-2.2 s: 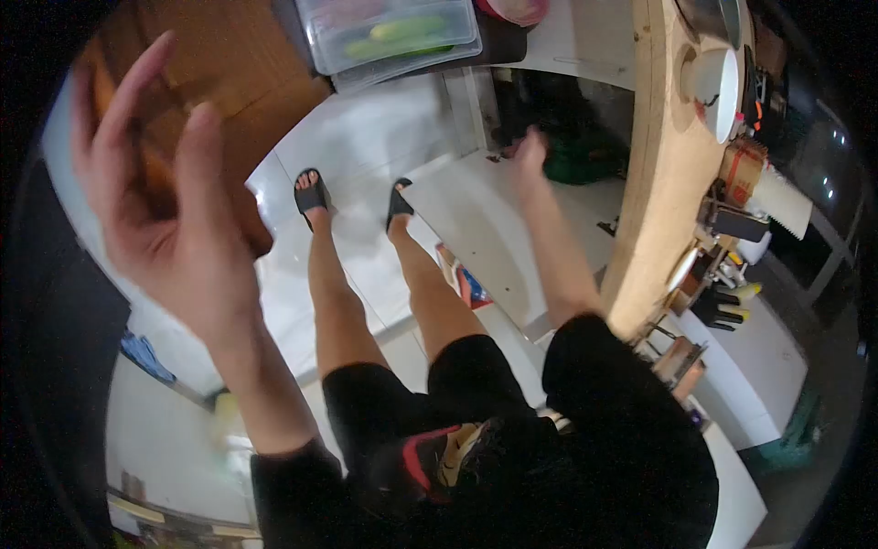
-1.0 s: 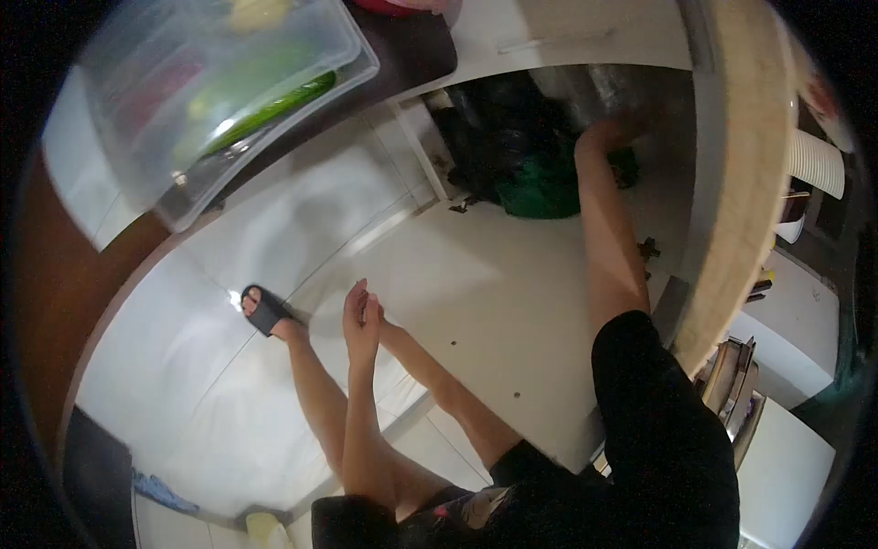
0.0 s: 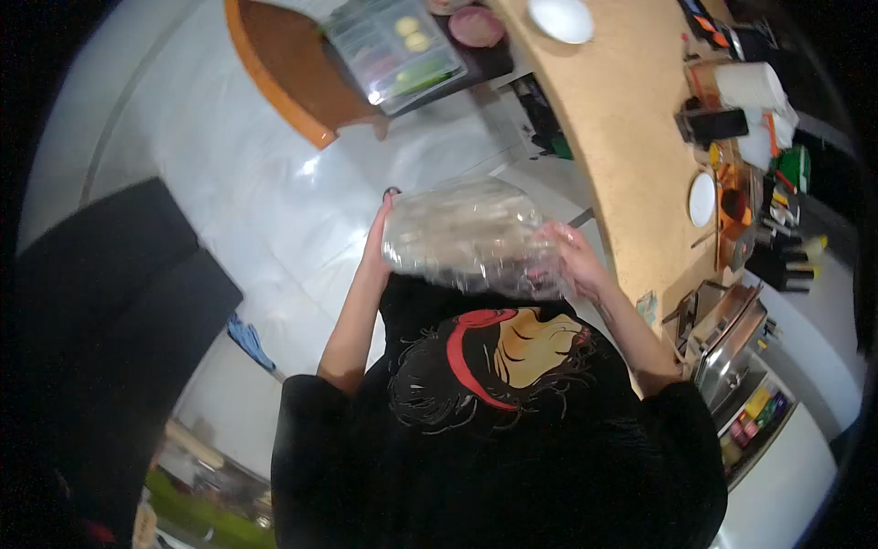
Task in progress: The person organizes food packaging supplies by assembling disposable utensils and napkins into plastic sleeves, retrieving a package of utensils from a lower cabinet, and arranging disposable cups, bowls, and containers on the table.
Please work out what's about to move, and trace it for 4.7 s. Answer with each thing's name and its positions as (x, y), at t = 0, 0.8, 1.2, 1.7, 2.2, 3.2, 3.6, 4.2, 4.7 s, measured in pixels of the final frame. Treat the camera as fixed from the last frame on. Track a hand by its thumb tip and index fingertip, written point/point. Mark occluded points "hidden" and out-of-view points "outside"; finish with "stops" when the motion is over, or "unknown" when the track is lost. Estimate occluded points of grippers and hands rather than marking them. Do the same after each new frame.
large clear bag of wrapped utensils: (469, 242) (649, 186) (650, 155) (659, 174) (649, 164) (643, 151) (648, 147) (645, 151) (642, 151)
left hand: (384, 198)/(415, 197) (647, 167)/(618, 87) (646, 264)/(666, 249) (661, 253)/(664, 252) (653, 263)/(660, 261) (656, 180)/(675, 161) (671, 188)/(686, 166) (691, 170)/(701, 159) (698, 180)/(696, 175)
right hand: (552, 226)/(537, 229) (690, 264)/(680, 257) (657, 278)/(649, 275) (662, 274)/(662, 271) (657, 236)/(653, 232) (682, 217)/(667, 205) (702, 201)/(684, 191) (703, 203)/(689, 186) (696, 208)/(684, 194)

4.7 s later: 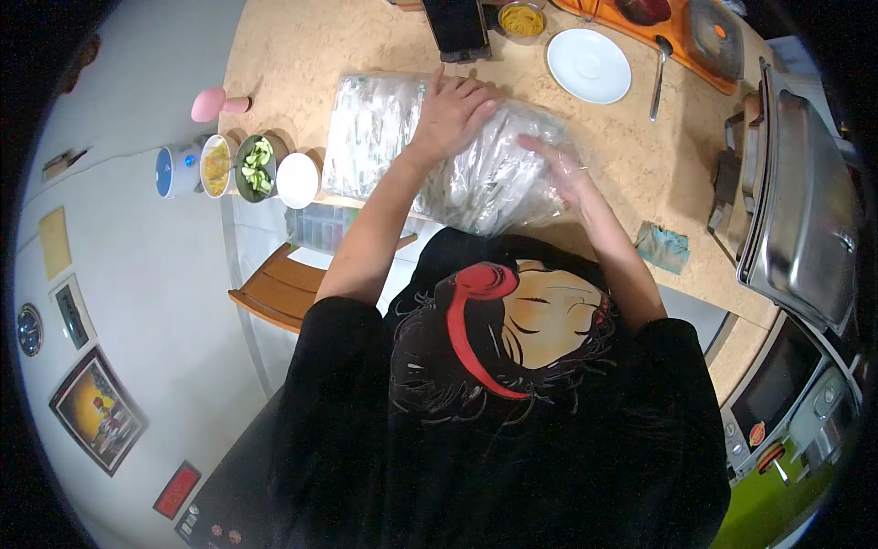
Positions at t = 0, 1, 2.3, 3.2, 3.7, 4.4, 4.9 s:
thick bundle of wrapped utensils: (505, 178) (586, 212) hidden hidden hidden hidden hidden
right hand: (516, 140)/(517, 125) (622, 221)/(624, 212) unknown

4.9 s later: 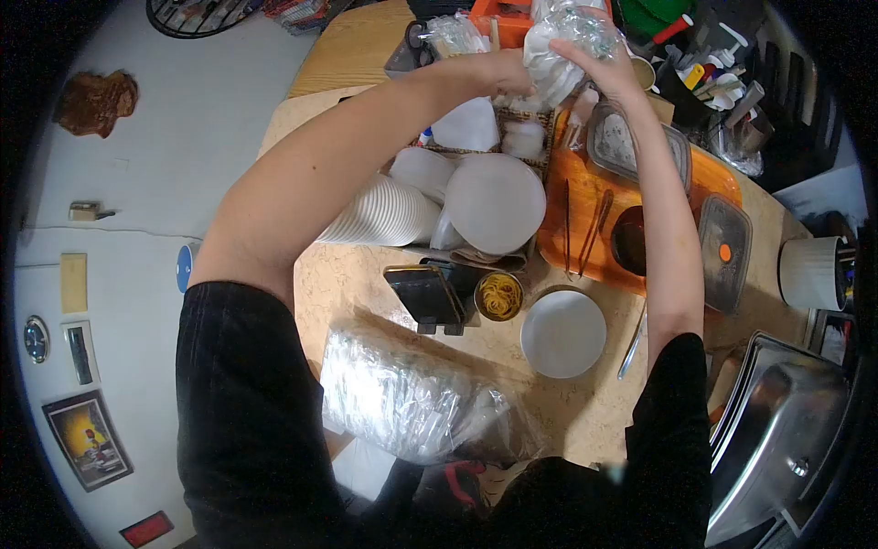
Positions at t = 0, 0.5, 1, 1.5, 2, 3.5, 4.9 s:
large clear bag of wrapped utensils: (414, 395) (414, 395) (414, 395) (414, 395) (425, 401) (388, 402) (407, 388)
thick bundle of wrapped utensils: (565, 49) (535, 49) (532, 56) hidden hidden (519, 67) (519, 67)
small bundle of wrapped utensils: hidden hidden hidden hidden (460, 438) (432, 477) outside
left hand: (527, 97)/(537, 85) (533, 87)/(533, 86) (466, 35)/(470, 27) (209, 204)/(205, 142) (383, 439)/(381, 427) (413, 464)/(423, 451) (471, 37)/(457, 44)
right hand: (559, 41)/(584, 16) (527, 39)/(535, 17) (520, 75)/(525, 30) (690, 292)/(698, 268) (506, 467)/(503, 458) (432, 487)/(442, 458) outside

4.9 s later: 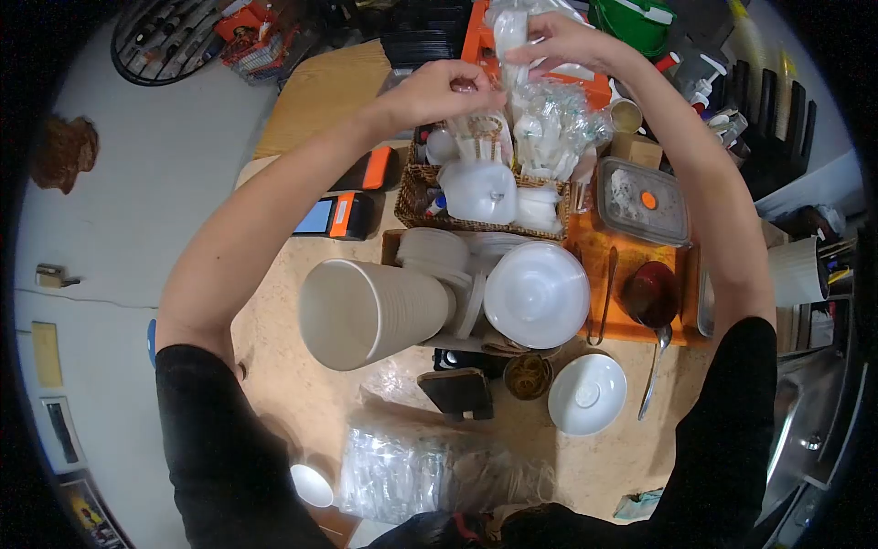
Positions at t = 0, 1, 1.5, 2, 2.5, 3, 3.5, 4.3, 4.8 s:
large clear bag of wrapped utensils: (432, 469) (432, 469) (432, 469) (432, 469) (444, 469) (417, 548) outside outside outside
small bundle of wrapped utensils: (513, 49) (505, 79) (489, 73) hidden hidden hidden hidden hidden hidden
left hand: (496, 98)/(476, 105) (493, 58)/(491, 75) (468, 53)/(473, 77) unknown
right hand: (509, 53)/(505, 43) (508, 103)/(501, 105) (509, 107)/(512, 116) (749, 355)/(753, 318) (546, 538)/(545, 522) outside outside outside (456, 548)/outside

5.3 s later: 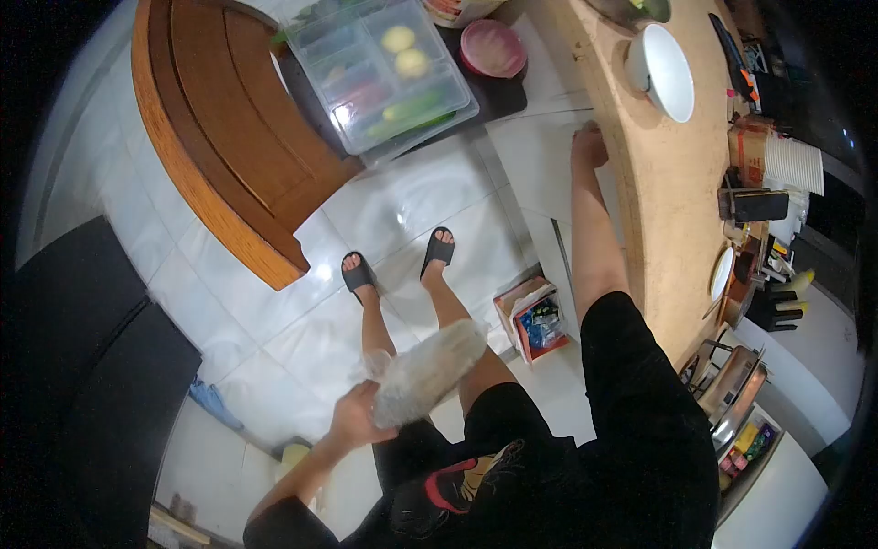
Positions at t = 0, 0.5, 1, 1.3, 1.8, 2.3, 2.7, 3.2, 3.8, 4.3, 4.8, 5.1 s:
large clear bag of wrapped utensils: (425, 373) (408, 316) (531, 206) hidden hidden hidden hidden hidden hidden hidden hidden hidden
white cabinet door: (546, 167) (539, 199) (580, 309) (580, 309) (560, 280) (537, 249) hidden hidden hidden hidden hidden hidden
stack of white paper cups: (793, 167) (793, 167) (793, 167) (793, 167) (793, 167) (793, 167) (793, 167) (793, 167) (796, 157) (775, 147) (782, 144) (782, 150)
translucent plastic lids: (760, 183) (760, 183) (760, 183) (760, 183) (760, 183) (760, 183) (760, 183) (760, 183) (760, 183) (759, 181) (773, 183) (808, 176)
left hand: (392, 429)/(381, 390) (391, 363)/(370, 344) (543, 234)/(520, 223) (606, 181)/(595, 179) (572, 178)/(563, 181) (568, 183)/(552, 190) (555, 181)/(542, 176) (626, 248)/(607, 249) (781, 134)/(784, 128) (766, 134)/(774, 134) (769, 142)/(779, 149) (771, 145)/(777, 148)
right hand: (588, 119)/(592, 127) (539, 190)/(537, 207) (525, 335)/(524, 328) (546, 335)/(542, 328) (540, 348)/(537, 342) (497, 255)/(501, 248) (615, 311)/(570, 290) (825, 247)/(823, 240) (769, 161)/(775, 141) (774, 198)/(772, 192) (790, 200)/(787, 196) (823, 196)/(820, 194)

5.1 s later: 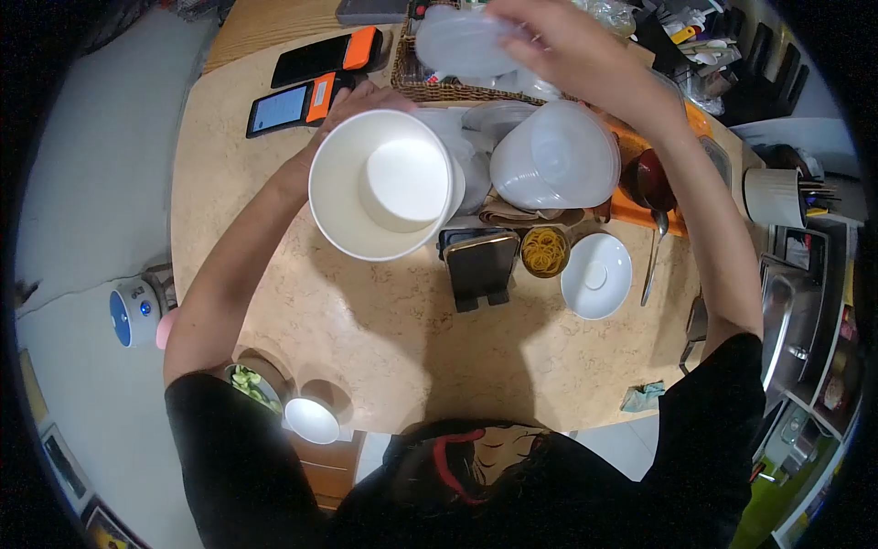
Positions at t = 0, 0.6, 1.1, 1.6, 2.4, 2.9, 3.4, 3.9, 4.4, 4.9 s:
stack of white paper cups: (384, 183) (386, 181) (382, 172) (417, 156) (393, 140) (400, 149) (407, 140) (390, 141) (401, 148) (398, 147)
translucent plastic lids: (466, 41) (449, 89) (437, 117) hidden hidden hidden hidden hidden hidden hidden
stack of translucent plastic bowls: (556, 156) (556, 156) (556, 156) (562, 179) (552, 174) stops
left hand: (401, 146)/(414, 112) (403, 143)/(413, 114) (406, 145)/(409, 87) (379, 155)/(366, 107) (393, 154)/(384, 104) (411, 252)/(381, 151) (421, 236)/(375, 141) (417, 237)/(381, 143) (413, 245)/(397, 155) (410, 236)/(357, 149)
right hand: (502, 37)/(511, 18) (468, 78)/(438, 63) (431, 114)/(413, 92) (518, 128)/(510, 117) (492, 176)/(481, 159) (463, 168)/(462, 148) (459, 176)/(460, 151) (455, 184)/(456, 153) (464, 184)/(465, 148) (476, 128)/(493, 93)

